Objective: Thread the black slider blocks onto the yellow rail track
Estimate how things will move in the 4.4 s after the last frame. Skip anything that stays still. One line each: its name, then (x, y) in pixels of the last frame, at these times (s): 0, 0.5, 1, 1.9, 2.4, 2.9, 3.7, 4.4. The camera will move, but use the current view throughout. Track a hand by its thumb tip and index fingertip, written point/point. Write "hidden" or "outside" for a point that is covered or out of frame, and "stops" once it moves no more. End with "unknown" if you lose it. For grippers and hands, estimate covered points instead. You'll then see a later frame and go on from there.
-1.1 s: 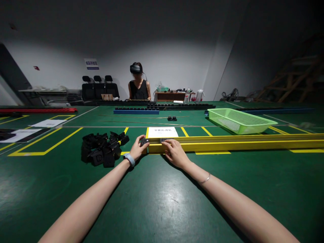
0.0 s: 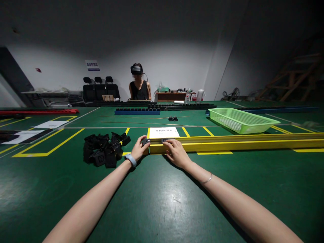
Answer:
black slider block: (145, 142) (147, 141) (153, 141) (153, 142) (154, 142) (156, 142) (158, 141) hidden
left hand: (150, 143)/(147, 137) (150, 143)/(148, 135) (151, 143)/(150, 135) (151, 144)/(147, 137) (151, 144)/(148, 137) (151, 144)/(150, 139) (151, 144)/(153, 141) (153, 145)/(154, 144)
right hand: (168, 152)/(163, 143) (168, 152)/(163, 143) (168, 152)/(163, 144) (168, 152)/(164, 143) (168, 152)/(164, 144) (168, 152)/(164, 143) (164, 153)/(157, 145) (159, 154)/(153, 144)

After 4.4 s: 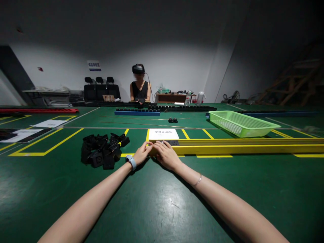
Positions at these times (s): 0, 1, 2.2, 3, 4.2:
black slider block: (169, 142) (172, 143) (182, 142) stops
black slider block: (176, 143) (179, 143) (188, 143) stops
left hand: (152, 147)/(153, 145) (153, 150)/(153, 149) (153, 151)/(154, 149) (152, 150)/(154, 147) (137, 145)/(137, 142)
right hand: (158, 156)/(152, 146) (160, 153)/(155, 147) (168, 148)/(167, 146) (164, 151)/(161, 144) (163, 158)/(160, 161)

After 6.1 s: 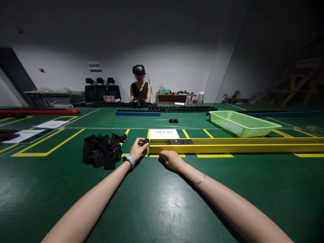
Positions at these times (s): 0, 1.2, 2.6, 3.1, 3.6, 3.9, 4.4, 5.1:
black slider block: (143, 142) (144, 142) (153, 142) (153, 142) (155, 142) (159, 142) (158, 143) (166, 142)
left hand: (148, 144)/(145, 141) (148, 145)/(145, 142) (149, 146)/(148, 141) (149, 146)/(148, 141) (150, 146)/(149, 143) (150, 146)/(150, 143) (150, 146)/(151, 144) (145, 144)/(147, 144)
right hand: (164, 158)/(160, 160) (164, 158)/(160, 160) (164, 158)/(160, 160) (164, 157)/(160, 160) (164, 157)/(160, 160) (165, 156)/(159, 145) (167, 157)/(159, 142) (169, 155)/(164, 142)

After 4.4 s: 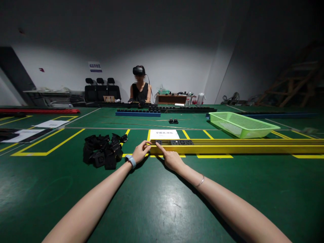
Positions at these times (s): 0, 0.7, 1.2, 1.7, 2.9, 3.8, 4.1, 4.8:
black slider block: (159, 143) (167, 143) (168, 143) (168, 142) hidden hidden hidden hidden
black slider block: (182, 142) (182, 142) (182, 142) (182, 142) (182, 142) (190, 144) (194, 144) (188, 146)
black slider block: (190, 142) (190, 142) (190, 142) (190, 142) (190, 142) (198, 143) (202, 144) (197, 146)
left hand: (151, 147)/(152, 145) (146, 144)/(148, 144) (143, 146)/(147, 144) (145, 149)/(149, 144) (155, 150)/(159, 147) (155, 150)/(157, 147) (155, 150)/(157, 147) (138, 150)/(142, 149)
right hand: (168, 157)/(160, 142) (169, 156)/(164, 142) (170, 153)/(167, 144) (171, 153)/(168, 143) (162, 154)/(158, 146) (164, 153)/(165, 147) (168, 152)/(170, 146) (165, 155)/(165, 148)

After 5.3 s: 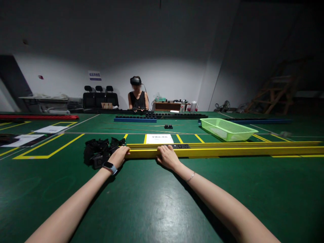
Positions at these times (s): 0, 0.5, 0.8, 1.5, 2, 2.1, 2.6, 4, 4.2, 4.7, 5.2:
yellow rail track: (211, 150) (206, 150) stops
black slider block: (179, 146) (179, 146) (179, 146) (179, 146) (180, 147) (181, 147) (184, 146) (197, 146) (200, 147) (208, 146) (215, 146)
black slider block: (186, 146) (186, 146) (186, 146) (186, 146) (187, 147) (188, 147) (190, 146) (204, 146) (207, 147) (214, 146) (222, 146)
left hand: (125, 154)/(131, 152) (118, 154)/(122, 153) (122, 154)/(124, 151) (155, 153)/(154, 153) stops
right hand: (158, 156)/(158, 150) (158, 157)/(158, 150) (157, 157)/(157, 150) (157, 158)/(157, 150) (157, 156)/(158, 150) (157, 156)/(159, 150) (159, 154)/(162, 149) (175, 153)/(177, 148) (180, 152)/(180, 149) (189, 153)/(188, 149) (197, 153)/(196, 149)

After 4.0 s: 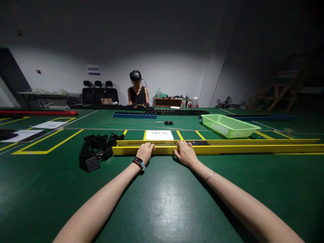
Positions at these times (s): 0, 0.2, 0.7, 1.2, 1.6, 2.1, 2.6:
black slider block: (198, 143) (201, 143) (208, 143) (216, 143) (223, 143) (231, 143) (236, 142)
black slider block: (205, 143) (208, 143) (216, 143) (223, 143) (230, 142) (238, 143) (243, 142)
right hand: (175, 149)/(177, 145) (180, 149)/(180, 145) (189, 150)/(188, 146) (197, 149)/(196, 145) (205, 149)/(203, 145) (214, 149)/(212, 145) (220, 149)/(217, 145)

